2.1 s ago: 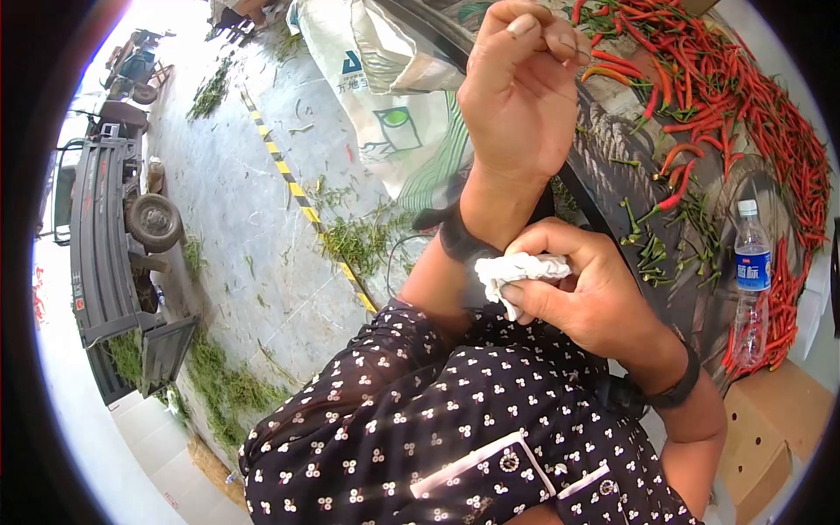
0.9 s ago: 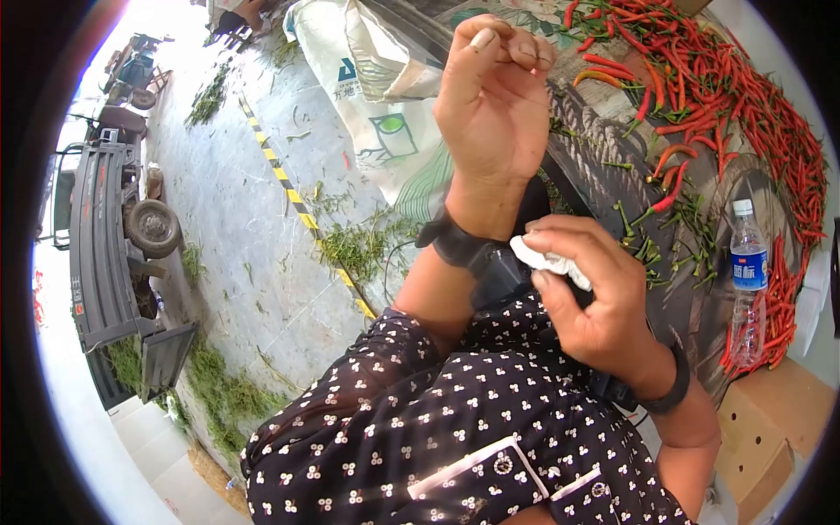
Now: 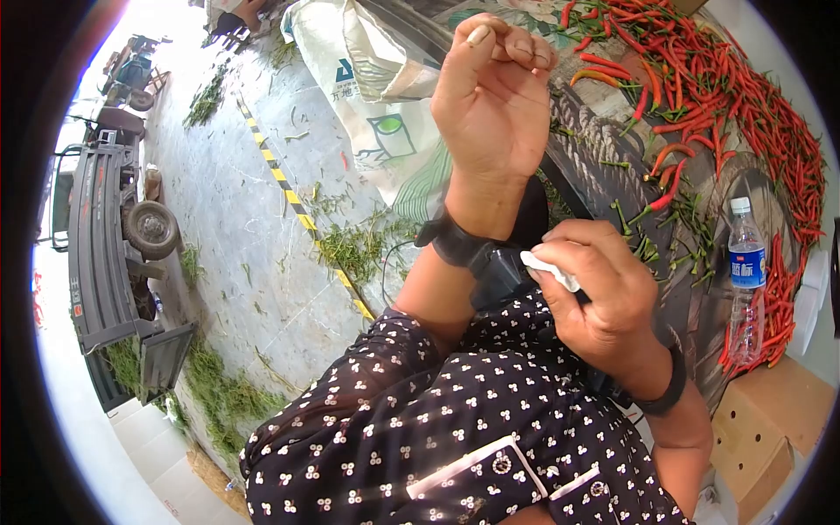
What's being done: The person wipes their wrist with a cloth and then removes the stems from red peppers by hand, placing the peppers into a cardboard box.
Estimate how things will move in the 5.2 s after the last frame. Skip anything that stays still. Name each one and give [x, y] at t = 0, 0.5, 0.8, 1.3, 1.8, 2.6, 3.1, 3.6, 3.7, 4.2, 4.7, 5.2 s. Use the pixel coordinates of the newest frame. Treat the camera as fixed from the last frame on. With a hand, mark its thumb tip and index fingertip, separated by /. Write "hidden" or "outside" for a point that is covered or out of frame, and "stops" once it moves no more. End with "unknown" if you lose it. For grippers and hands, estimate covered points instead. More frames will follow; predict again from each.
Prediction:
crumpled white cloth: [550, 269] [528, 289] [536, 295] [536, 297] hidden hidden hidden hidden hidden hidden hidden hidden
left hand: [475, 34]/[489, 27] [472, 33]/[487, 31] [482, 38]/[492, 31] [475, 31]/[493, 24] [409, 38]/[432, 24] [705, 124]/[707, 122] [751, 188]/[747, 188] [684, 155]/[680, 157] [673, 177]/[668, 171] [653, 212]/[658, 194] [652, 209]/[656, 192] [655, 200]/[654, 185]
right hand: [543, 272]/[549, 250] [520, 301]/[517, 270] [526, 305]/[531, 276] [523, 305]/[528, 277] unknown

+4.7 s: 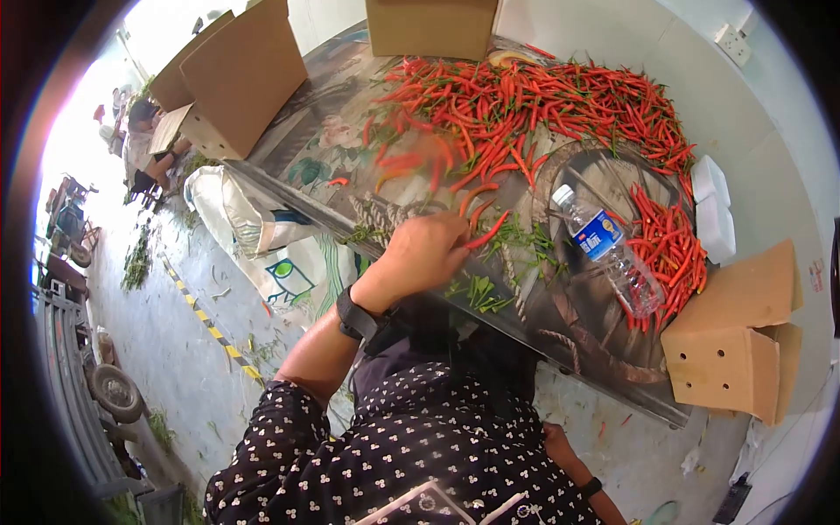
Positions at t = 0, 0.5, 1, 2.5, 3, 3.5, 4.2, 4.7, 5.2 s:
red chili pepper: [491, 234] [487, 217] [489, 202] [552, 165] [546, 170] [523, 157] [524, 165] [561, 167] [610, 227]
left hand: [462, 252]/[459, 237] [455, 244]/[451, 234] [458, 230]/[460, 228] [511, 151]/[514, 150] [512, 163]/[503, 166] [503, 143]/[499, 139] [494, 135]/[493, 132] [501, 165]/[499, 162] [582, 163]/[582, 156]
right hand: [530, 437]/[522, 432] [535, 421]/[536, 409] [548, 425]/[549, 408] [550, 150]/[542, 150] [528, 160]/[527, 160] [521, 167]/[512, 182] [532, 182]/[528, 193] [557, 169]/[548, 173] [558, 184]/[563, 175]

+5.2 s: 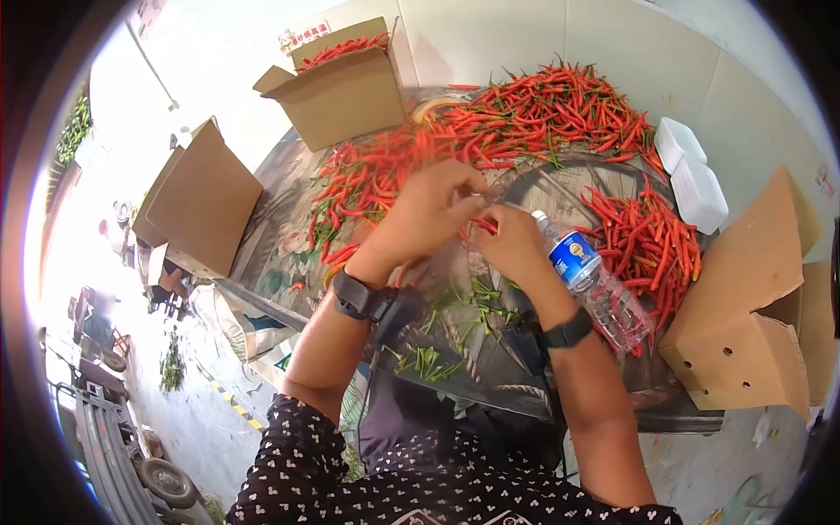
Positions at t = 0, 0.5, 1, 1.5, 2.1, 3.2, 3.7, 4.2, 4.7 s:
clear plastic bottle with blue label: [591, 278] [602, 304] [604, 479] stops
red chili pepper: [544, 256] [620, 328] [689, 410] [504, 195] [486, 206] [511, 197] [504, 200] [501, 202] [494, 208]
left hand: [475, 205]/[476, 197] [421, 230]/[427, 217] [439, 228]/[445, 221] [463, 225]/[469, 224] [452, 214]/[445, 219] [465, 215]/[465, 205] [465, 214]/[469, 210] [468, 216]/[472, 211] [466, 221]/[473, 217]
right hand: [477, 231]/[482, 219] [597, 340]/[615, 306] [668, 417]/[681, 405] [483, 202]/[482, 203] [465, 208]/[470, 205] [489, 197]/[493, 201] [485, 200]/[489, 199] [485, 199]/[490, 208] [486, 199]/[485, 211]

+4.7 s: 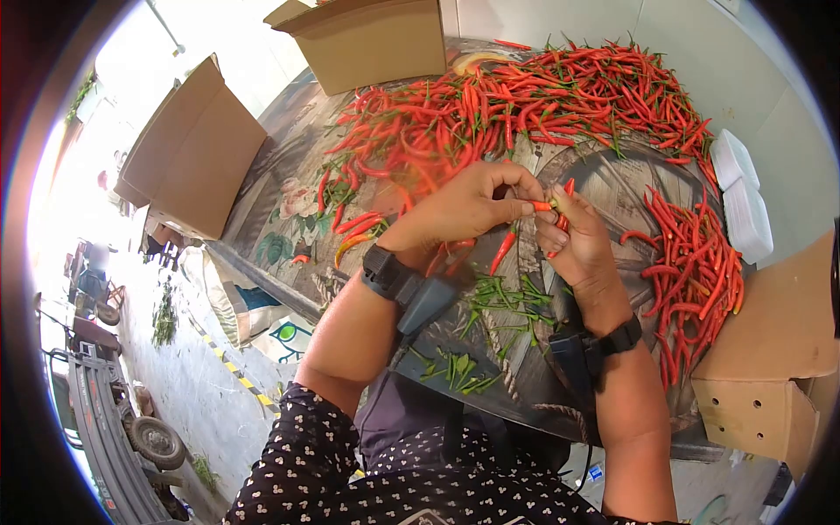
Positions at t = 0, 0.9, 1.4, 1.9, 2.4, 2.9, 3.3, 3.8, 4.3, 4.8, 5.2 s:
bunch of red chili peppers: hidden [573, 217] [567, 227] [546, 210] [550, 209] [547, 228] [547, 229] [546, 233] [545, 230] [548, 226] [559, 223]
green pepper stem: hidden hidden hidden hidden hidden [158, 235] [127, 388] [142, 353] [149, 316] hidden hidden
left hand: [534, 212]/[542, 207] [525, 226]/[525, 212] [512, 220]/[516, 203] [525, 185]/[523, 190] [526, 186]/[522, 180] [149, 246]/[172, 227] [120, 387]/[135, 389] [139, 355]/[149, 360] [146, 316]/[154, 320] [425, 246]/[408, 217] [472, 216]/[471, 202]
right hand: [558, 186]/[555, 200] [585, 185]/[573, 193] [556, 192]/[554, 195] [518, 208]/[522, 207] [525, 206]/[531, 212] [544, 194]/[545, 208] [545, 192]/[542, 209] [546, 193]/[543, 207] [546, 192]/[541, 205] [545, 191]/[544, 204] [562, 188]/[557, 197]

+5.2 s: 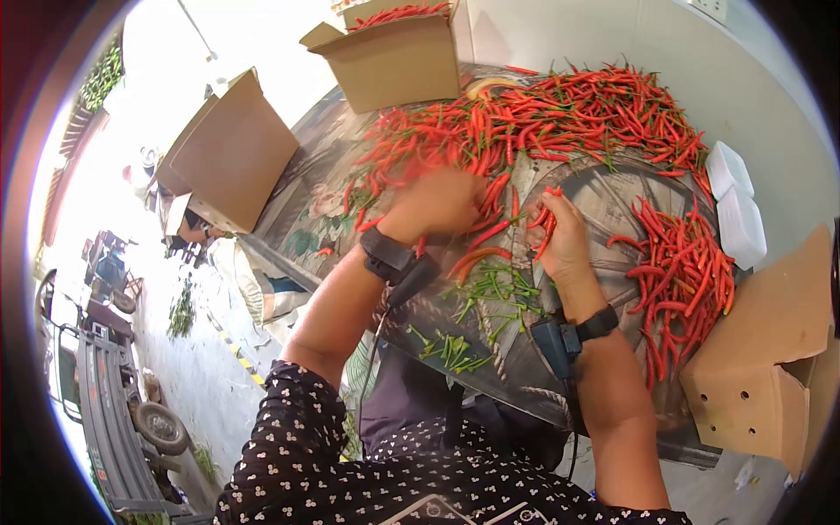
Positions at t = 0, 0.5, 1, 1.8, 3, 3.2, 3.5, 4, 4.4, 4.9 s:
left hand: [473, 219]/[472, 208] [510, 222]/[504, 210] [508, 184]/[498, 190] [492, 175]/[486, 165] [514, 194]/[506, 189] [519, 200]/[513, 190] [521, 214]/[520, 207] [504, 212]/[500, 210] [479, 227]/[476, 216] [504, 211]/[504, 212]
right hand: [547, 194]/[543, 202] [560, 192]/[551, 194] [517, 205]/[515, 208] [525, 205]/[530, 214] [539, 194]/[538, 194] [533, 195]/[532, 196] [536, 191]/[534, 196] [560, 190]/[555, 200] [554, 192]/[549, 199] [535, 196]/[533, 195]

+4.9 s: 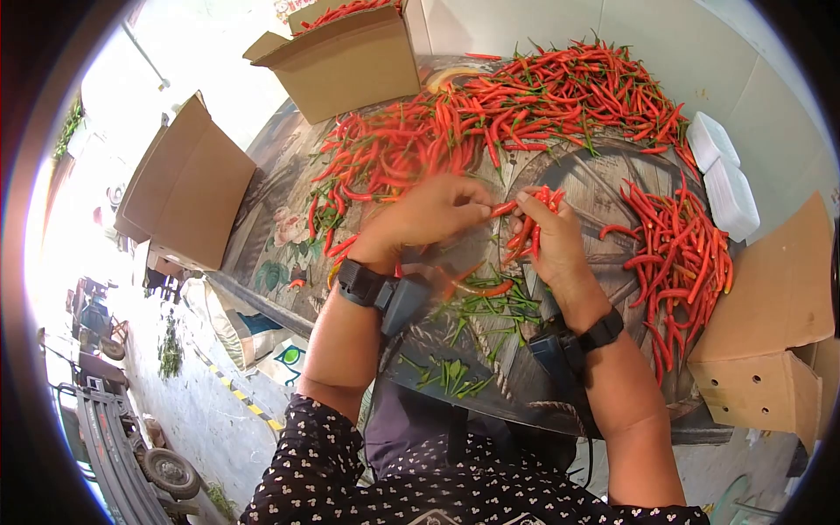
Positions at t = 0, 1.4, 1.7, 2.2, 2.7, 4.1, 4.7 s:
bunch of red chili peppers: [530, 223] [542, 220] [540, 218] [540, 214] [567, 205] hidden hidden
curved orange-red chili pepper: [490, 290] [490, 290] [490, 290] [490, 290] [490, 290] [461, 276] [507, 198]
left hand: [487, 217]/[487, 218] [497, 238]/[494, 234] [475, 225]/[471, 212] [497, 213]/[491, 213] [485, 204]/[480, 209] [440, 171]/[436, 173] [450, 191]/[441, 176]
right hand: [520, 197]/[517, 195] [552, 185]/[546, 197] [548, 188]/[543, 194] [535, 189]/[533, 183] [562, 178]/[563, 180] [461, 280]/[453, 265] [495, 212]/[492, 206]

